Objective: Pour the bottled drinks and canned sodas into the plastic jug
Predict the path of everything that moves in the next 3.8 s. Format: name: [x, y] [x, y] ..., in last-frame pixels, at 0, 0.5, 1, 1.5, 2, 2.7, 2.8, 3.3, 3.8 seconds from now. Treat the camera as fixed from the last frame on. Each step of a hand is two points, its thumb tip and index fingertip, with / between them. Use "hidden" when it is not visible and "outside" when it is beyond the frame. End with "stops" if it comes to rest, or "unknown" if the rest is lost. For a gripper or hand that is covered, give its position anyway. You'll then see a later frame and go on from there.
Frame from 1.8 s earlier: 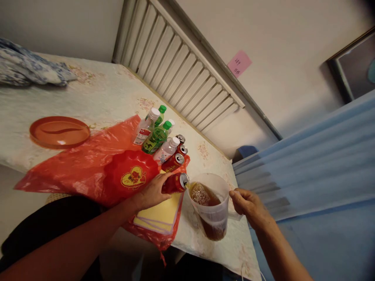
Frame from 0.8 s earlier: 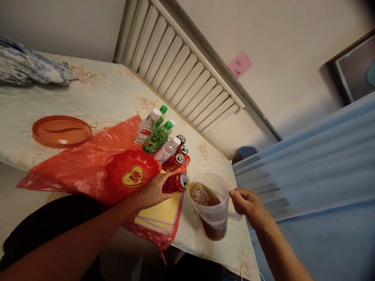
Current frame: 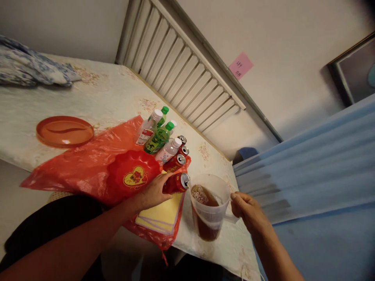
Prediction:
clear plastic jug: [210, 205] [206, 187] [166, 160] [148, 160] [150, 157] stops
red soda can: [177, 183] [168, 188] [164, 219] [167, 219] [176, 212] [184, 196] [184, 196] [192, 193] [202, 175]
left hand: [171, 193]/[176, 173] [160, 205]/[169, 177] [151, 247]/[169, 204] [154, 246]/[172, 205] [166, 230]/[179, 199] [180, 208]/[187, 188] [181, 208]/[187, 187] [178, 205]/[185, 185] [178, 201]/[181, 189]
right hand: [230, 193]/[238, 210] [239, 183]/[240, 198] [202, 158]/[202, 170] [177, 158]/[178, 169] [192, 186]/[190, 184] [181, 207]/[188, 191] [180, 206]/[186, 192] [188, 201]/[193, 193] [199, 177]/[203, 174]

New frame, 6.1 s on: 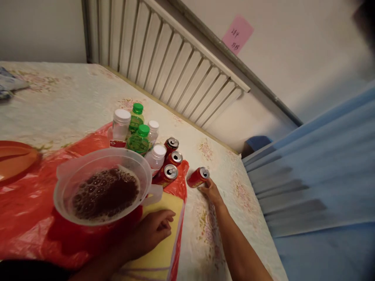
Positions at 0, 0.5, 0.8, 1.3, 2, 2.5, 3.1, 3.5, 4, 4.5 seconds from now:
red soda can: [198, 177] [199, 179] [200, 192] [199, 191] [199, 191] [199, 191] [199, 191] [199, 190] [199, 185] [198, 175]
right hand: [199, 184]/[200, 175] [194, 184]/[200, 179] [194, 199]/[199, 191] [202, 190]/[201, 181] [192, 187]/[191, 174] [193, 188]/[193, 178] [192, 186]/[193, 176] [201, 203]/[201, 191] [191, 190]/[197, 187] [190, 180]/[197, 176]

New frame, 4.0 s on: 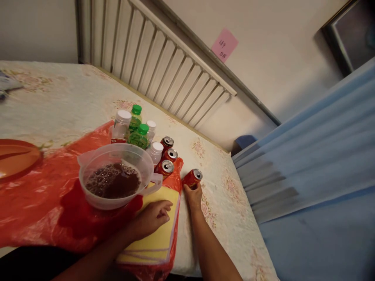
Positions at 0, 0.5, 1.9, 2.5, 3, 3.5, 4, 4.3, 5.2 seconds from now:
red soda can: [192, 178] [191, 170] stops
red soda can: [163, 169] [163, 169] [163, 169] [163, 169] [163, 169] [163, 169] [164, 171] [173, 173] [169, 223]
left hand: [168, 217]/[173, 206] [167, 216]/[173, 206] [167, 217]/[173, 206] [167, 217]/[173, 206] [167, 217]/[173, 206] [167, 218]/[173, 208] [165, 219]/[169, 216] [165, 219]/[170, 212] [163, 244]/[174, 210]
right hand: [186, 184]/[190, 181] [185, 175]/[190, 172] [185, 176]/[190, 171] [184, 176]/[190, 170] [185, 176]/[193, 170] [181, 187]/[188, 179] [160, 176]/[169, 165] [168, 174]/[178, 166] [172, 241]/[176, 203]

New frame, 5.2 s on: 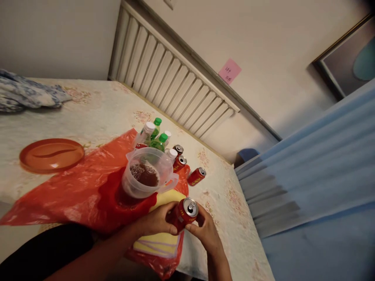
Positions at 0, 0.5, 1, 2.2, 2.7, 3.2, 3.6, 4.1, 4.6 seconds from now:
clear plastic jug: [144, 175] [144, 175] [144, 175] [142, 173] [181, 164] [230, 202] [235, 240] [226, 238] [222, 235]
red soda can: [182, 214] [180, 215] [178, 218] [178, 224] [178, 225] [179, 215] [180, 208] stops
left hand: [176, 234]/[184, 207] [173, 236]/[182, 209] [169, 240]/[178, 214] [167, 244]/[178, 216] [167, 247]/[177, 219] unknown
right hand: [186, 227]/[188, 200] [196, 215]/[194, 199] [194, 199]/[191, 191] [172, 172]/[172, 181] [221, 160]/[225, 172] [270, 196]/[275, 209] [271, 227]/[272, 245] [261, 225]/[269, 248] [250, 220]/[260, 242]

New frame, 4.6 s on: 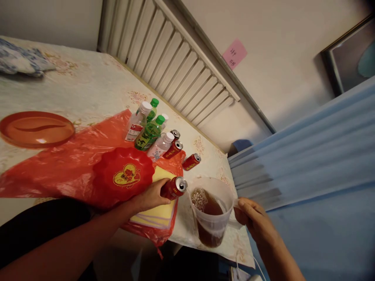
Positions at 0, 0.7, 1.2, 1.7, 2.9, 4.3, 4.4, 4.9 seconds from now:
right hand: [238, 199]/[245, 217] [234, 196]/[241, 213] stops

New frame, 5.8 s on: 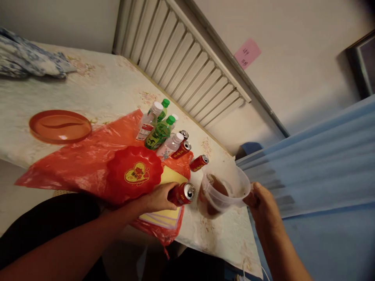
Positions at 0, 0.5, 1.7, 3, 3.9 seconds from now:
clear plastic jug: [221, 191] [196, 156] [152, 152] stops
red soda can: [182, 194] [183, 205] [183, 201] [195, 194] [206, 173]
left hand: [175, 208]/[182, 188] [172, 222]/[182, 199] [174, 218]/[182, 196] [181, 205]/[187, 187] [181, 200]/[183, 190]
right hand: [253, 183]/[257, 200] [234, 147]/[236, 161] [190, 153]/[184, 151] [192, 200]/[196, 194] [203, 173]/[207, 172]

